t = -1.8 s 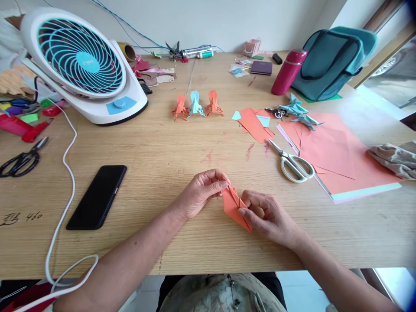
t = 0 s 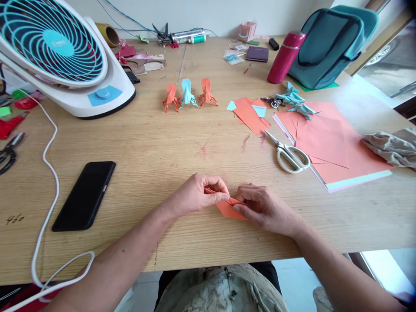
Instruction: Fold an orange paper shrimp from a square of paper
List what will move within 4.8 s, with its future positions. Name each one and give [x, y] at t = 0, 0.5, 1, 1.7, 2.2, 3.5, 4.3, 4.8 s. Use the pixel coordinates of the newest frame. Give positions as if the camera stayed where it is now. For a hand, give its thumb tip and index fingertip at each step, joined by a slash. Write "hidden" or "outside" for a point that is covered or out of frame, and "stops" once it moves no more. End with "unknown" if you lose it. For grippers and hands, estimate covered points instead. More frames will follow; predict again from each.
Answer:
partly folded orange paper shrimp: [228, 206] [230, 205] [230, 205] [225, 193] [230, 197] [221, 203] stops
left hand: [229, 197]/[226, 200] [228, 197]/[224, 204] [226, 199]/[223, 204] [225, 186]/[224, 188] [228, 193]/[231, 197] [196, 221]/[205, 209] [208, 207]/[214, 209] [213, 209]/[217, 212]
right hand: [235, 206]/[246, 213] [233, 201]/[237, 208] [232, 199]/[240, 208] [237, 201]/[237, 198] [237, 208]/[227, 210] stops

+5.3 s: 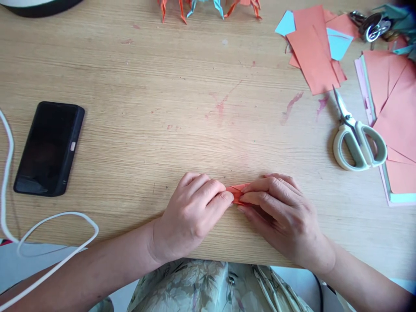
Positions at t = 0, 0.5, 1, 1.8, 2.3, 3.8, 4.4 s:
left hand: [228, 200]/[230, 202] [224, 198]/[226, 199] [215, 194]/[215, 198] [208, 193]/[209, 199] [205, 191]/[206, 198] [217, 189]/[213, 190] [228, 232]/[234, 194]
right hand: [245, 202]/[241, 203] [247, 196]/[244, 203] [247, 197]/[245, 204] [244, 195]/[248, 204] stops

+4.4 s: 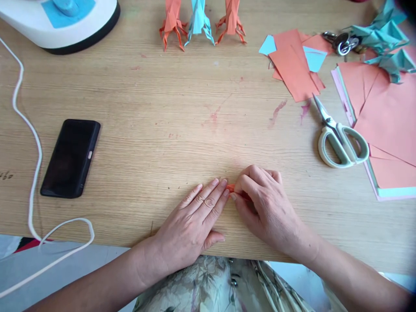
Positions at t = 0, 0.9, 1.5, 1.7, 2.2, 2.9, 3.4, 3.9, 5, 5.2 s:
partly folded orange paper shrimp: [231, 188] [235, 190] [235, 189] [235, 188] [235, 188] [236, 188] [235, 191] [244, 190] stops
left hand: [225, 228]/[229, 193] [231, 236]/[232, 195] [232, 235]/[231, 193] [230, 237]/[231, 192] [229, 238]/[230, 193] [231, 241]/[227, 191] [235, 244]/[227, 190] [245, 253]/[239, 192] [241, 234]/[240, 192] [243, 239]/[240, 192]
right hand: [238, 192]/[243, 203] [247, 194]/[248, 202] [245, 192]/[246, 202] [244, 190]/[246, 201] [254, 218]/[238, 201] [252, 213]/[237, 200] [251, 214]/[235, 201] [271, 213]/[256, 204] [267, 221]/[247, 201] [269, 223]/[253, 206]

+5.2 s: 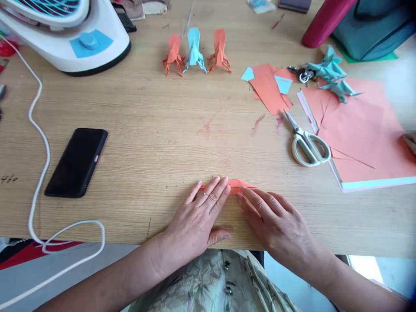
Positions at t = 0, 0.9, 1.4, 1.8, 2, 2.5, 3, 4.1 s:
partly folded orange paper shrimp: [234, 185] [231, 189] [218, 162] [220, 164] [218, 168] [216, 174] [216, 176] [215, 178]
left hand: [233, 231]/[230, 189] [218, 185]/[219, 187] [230, 156]/[222, 152] [230, 159]/[220, 165] [229, 159]/[216, 167] [228, 149]/[209, 165] [229, 151]/[209, 158] [201, 125]/[203, 154]
right hand: [254, 213]/[241, 200] [230, 197]/[229, 193] [220, 163]/[225, 168] [216, 169]/[223, 174] [212, 173]/[222, 180] [209, 180]/[223, 188] [208, 184]/[225, 190] [211, 183]/[224, 191]

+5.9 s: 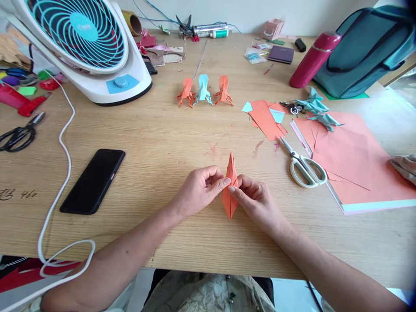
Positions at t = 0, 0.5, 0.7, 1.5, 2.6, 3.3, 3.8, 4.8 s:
left hand: [232, 180]/[221, 189] [235, 182]/[219, 194] [235, 187]/[218, 196] [231, 184]/[219, 196] [233, 184]/[225, 189] [234, 189]/[227, 189] [236, 190]/[228, 191] [230, 185]/[220, 190]
right hand: [225, 189]/[236, 198] [232, 184]/[239, 195] [234, 183]/[240, 195] [225, 194]/[236, 204] [224, 192]/[236, 208] [221, 195]/[233, 207] [222, 194]/[233, 206] [225, 191]/[237, 205]

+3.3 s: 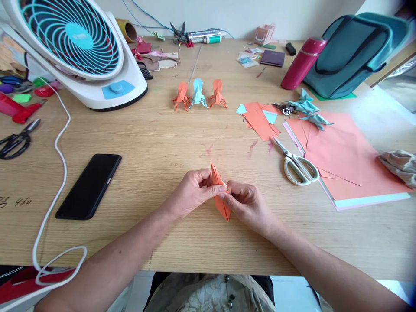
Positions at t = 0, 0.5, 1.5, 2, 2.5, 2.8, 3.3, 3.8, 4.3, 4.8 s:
right hand: [215, 195]/[228, 207] [216, 194]/[228, 206] [220, 192]/[233, 204] [217, 195]/[232, 208] [222, 190]/[231, 206] [219, 194]/[230, 205] [220, 196]/[229, 203] [222, 191]/[227, 196] [223, 196]/[228, 198] [221, 195]/[229, 202]

